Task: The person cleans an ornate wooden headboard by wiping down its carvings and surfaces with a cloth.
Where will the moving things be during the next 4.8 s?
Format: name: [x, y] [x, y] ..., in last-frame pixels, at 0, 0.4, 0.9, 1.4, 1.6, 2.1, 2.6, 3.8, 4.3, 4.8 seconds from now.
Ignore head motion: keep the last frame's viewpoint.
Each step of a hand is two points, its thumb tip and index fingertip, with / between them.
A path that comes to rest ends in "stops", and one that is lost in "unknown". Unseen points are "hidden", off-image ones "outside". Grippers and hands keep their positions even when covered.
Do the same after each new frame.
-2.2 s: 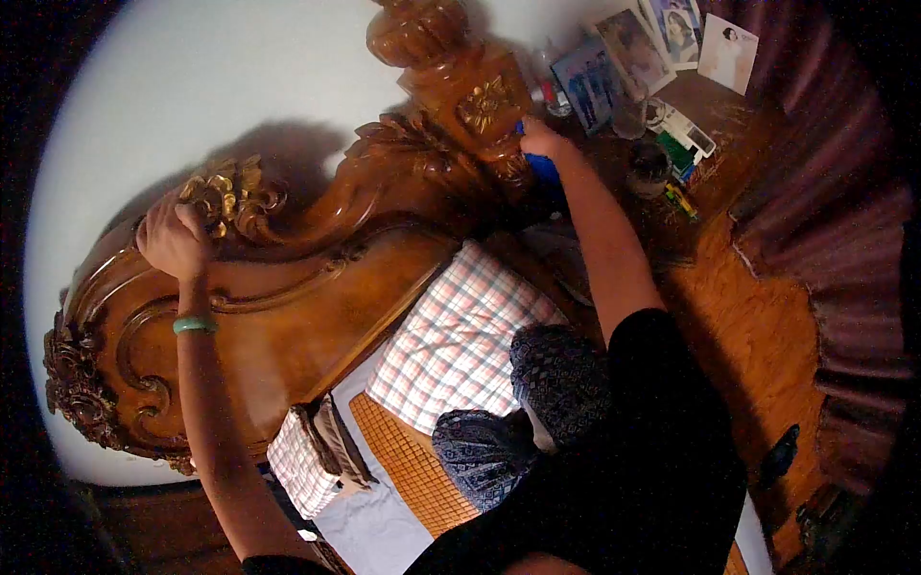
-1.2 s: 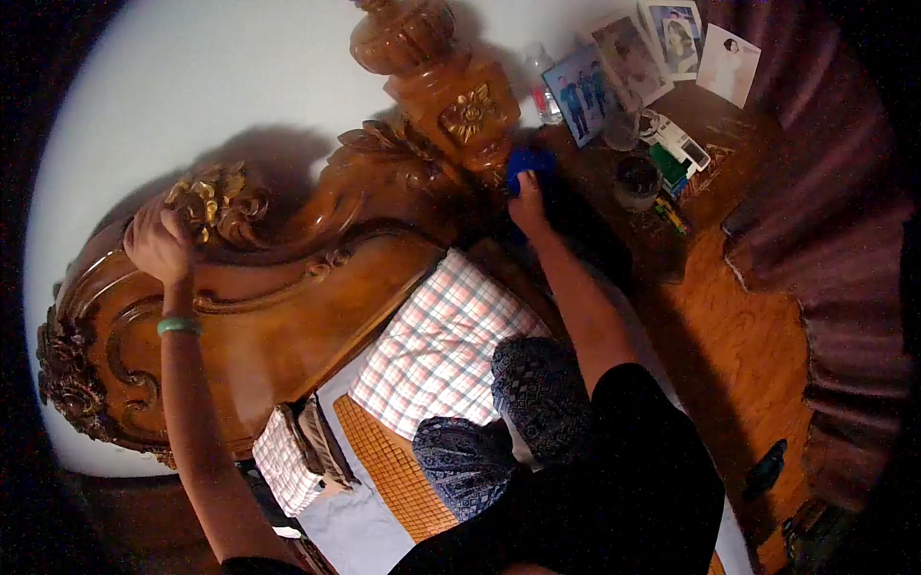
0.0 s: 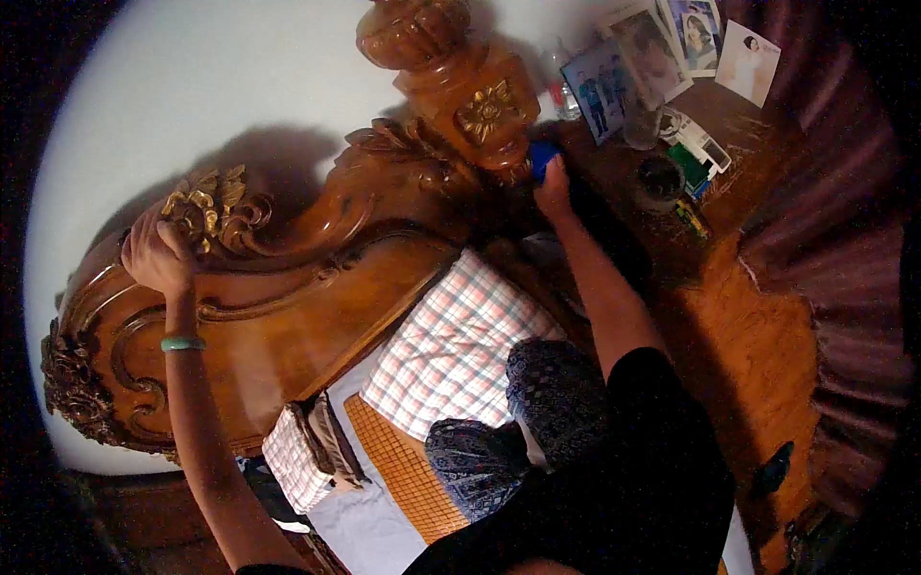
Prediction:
blue cleaning cloth: [541, 157] [541, 158] [539, 153] [544, 159] [545, 162] [537, 164] [549, 189] hidden [311, 189] [334, 205]
right hand: [538, 179]/[544, 158] [543, 181]/[545, 158] [540, 174]/[545, 144] [548, 182]/[550, 157] [552, 185]/[552, 163] [543, 184]/[535, 166] [544, 226]/[546, 203] unknown

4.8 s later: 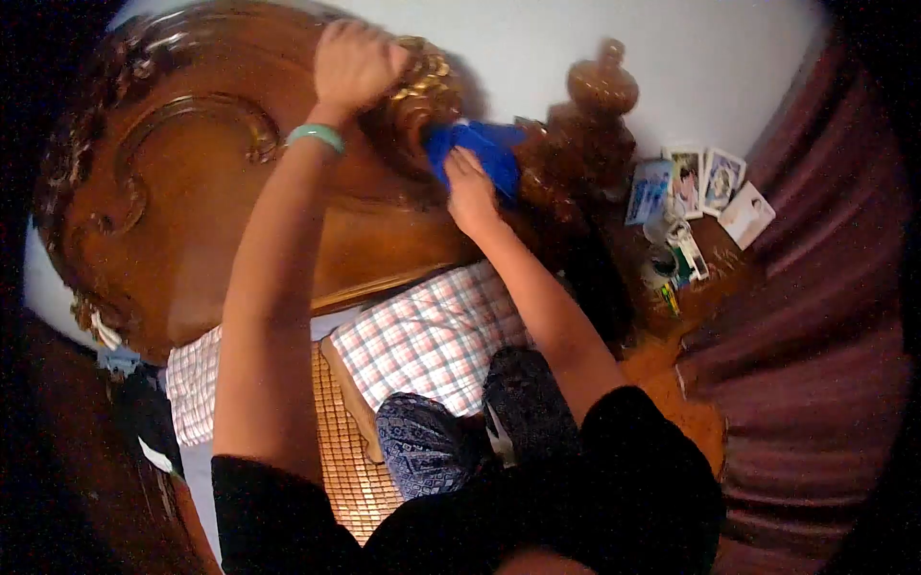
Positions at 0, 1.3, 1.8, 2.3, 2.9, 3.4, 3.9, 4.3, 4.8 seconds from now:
blue cleaning cloth: [478, 152] [466, 123] [466, 117] [448, 127] [463, 134] [470, 138] [462, 147] [442, 162] [481, 127]
left hand: [395, 43]/[385, 37] [398, 44]/[380, 51] [381, 86]/[388, 50] [409, 402]/[404, 386] [419, 412]/[386, 398] [415, 408]/[385, 395] stops
right hand: [458, 184]/[448, 157] [437, 139]/[441, 121] [433, 117]/[422, 109] [430, 131]/[418, 121] [442, 140]/[442, 124] [443, 153]/[452, 139] [428, 156]/[443, 127] [428, 164]/[448, 134] [458, 132]/[448, 118]

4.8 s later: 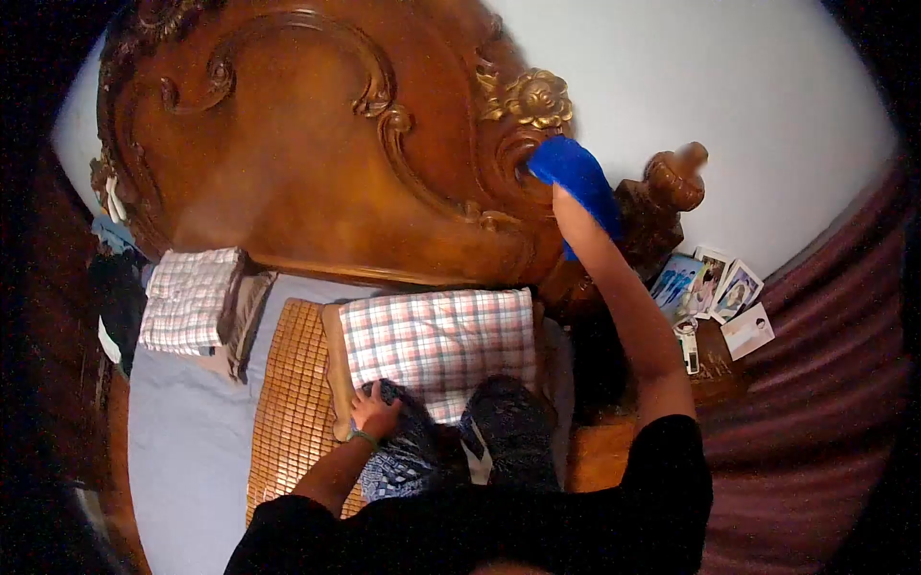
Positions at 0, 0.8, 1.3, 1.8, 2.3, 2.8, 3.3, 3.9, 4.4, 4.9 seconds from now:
blue cleaning cloth: [576, 181] [522, 167] [522, 164] [509, 128] [497, 140] [502, 215] [502, 228] [551, 209] [489, 217] [578, 217]
right hand: [555, 177]/[551, 161] [498, 173]/[490, 163] [505, 172]/[501, 163] [487, 131]/[479, 119] [476, 144]/[468, 137] [485, 214]/[474, 201] [501, 213]/[491, 193] [529, 199]/[526, 167] [495, 189]/[516, 155] [549, 206]/[545, 188]

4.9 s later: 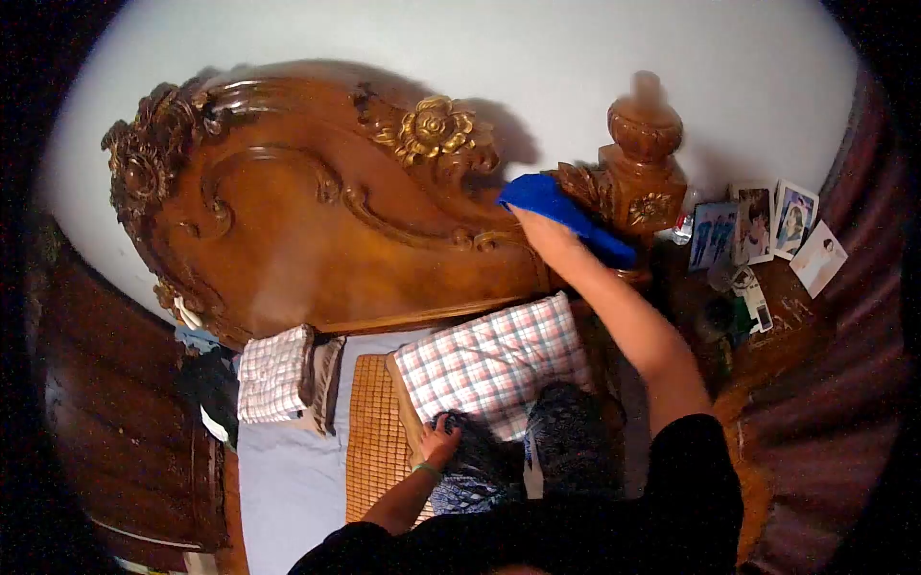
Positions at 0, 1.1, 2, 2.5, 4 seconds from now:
blue cleaning cloth: [557, 208] [614, 202] [674, 167] [677, 172] [660, 165]
left hand: [458, 431]/[443, 416] [455, 427]/[443, 412] [465, 99]/[455, 92] stops
right hand: [521, 210]/[512, 194] [592, 211]/[590, 174] [645, 143]/[658, 144] [668, 129]/[679, 133] [624, 143]/[626, 133]

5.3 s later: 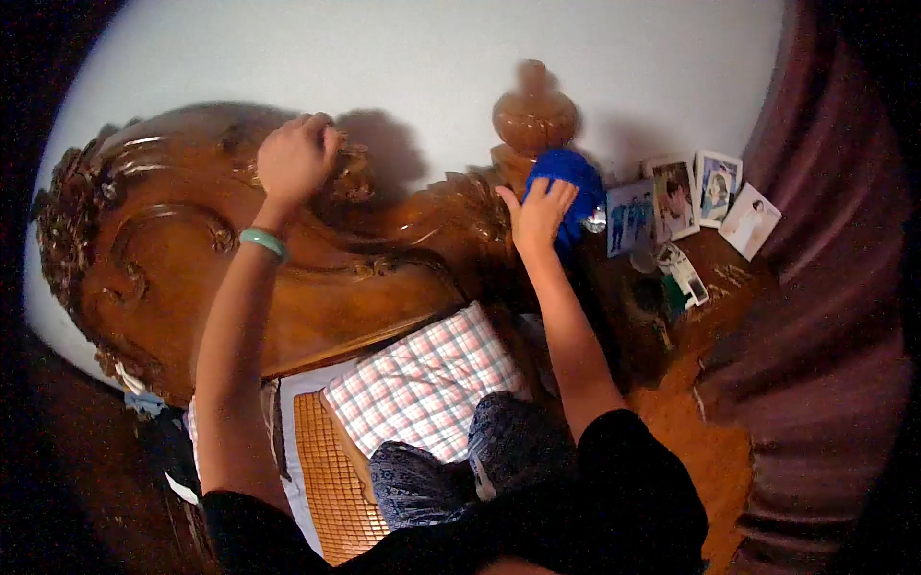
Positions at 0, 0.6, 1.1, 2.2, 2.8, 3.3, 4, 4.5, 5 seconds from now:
blue cleaning cloth: [566, 185] [568, 170] [565, 145] [232, 458] [179, 476] [129, 431] [147, 303] [124, 327] [91, 349]
left hand: [328, 126]/[323, 124] [310, 147]/[299, 142] [308, 143]/[300, 147] [232, 426]/[231, 404] [184, 476]/[181, 463] [116, 420]/[115, 413] [144, 283]/[142, 277] [118, 308]/[116, 303] [84, 327]/[84, 322]
right hand: [505, 186]/[539, 181] [523, 119]/[551, 115] [507, 101]/[519, 78] [179, 452]/[172, 435] unknown

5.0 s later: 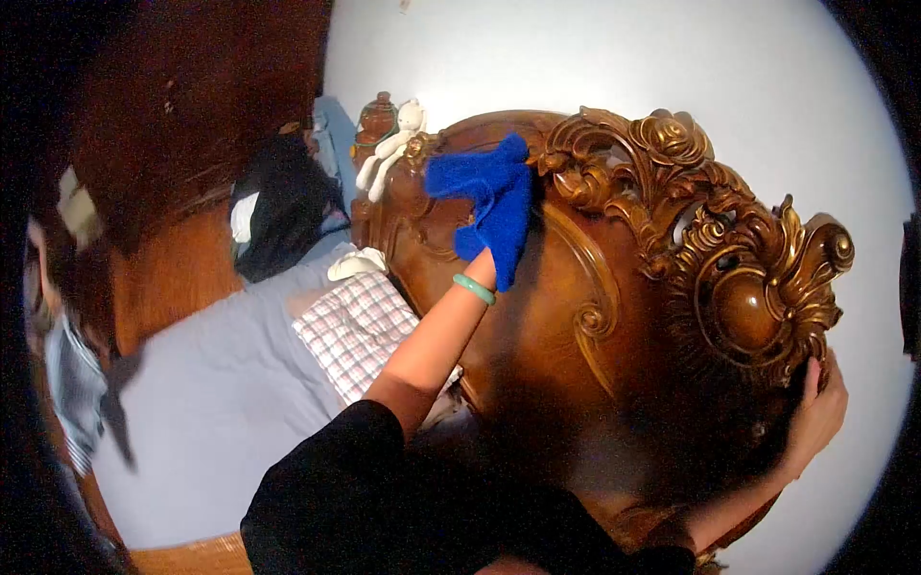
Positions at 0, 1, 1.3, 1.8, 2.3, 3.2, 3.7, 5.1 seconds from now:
blue cleaning cloth: [488, 198] [497, 160] [503, 170] [503, 180] [508, 189] [523, 142] [536, 166] [497, 281]
left hand: [530, 183]/[533, 172] [535, 159]/[533, 140] [536, 168]/[533, 156] [538, 191]/[542, 165] [545, 188]/[547, 156] [569, 150]/[577, 125] [585, 178]/[591, 143] [472, 235]/[521, 235]

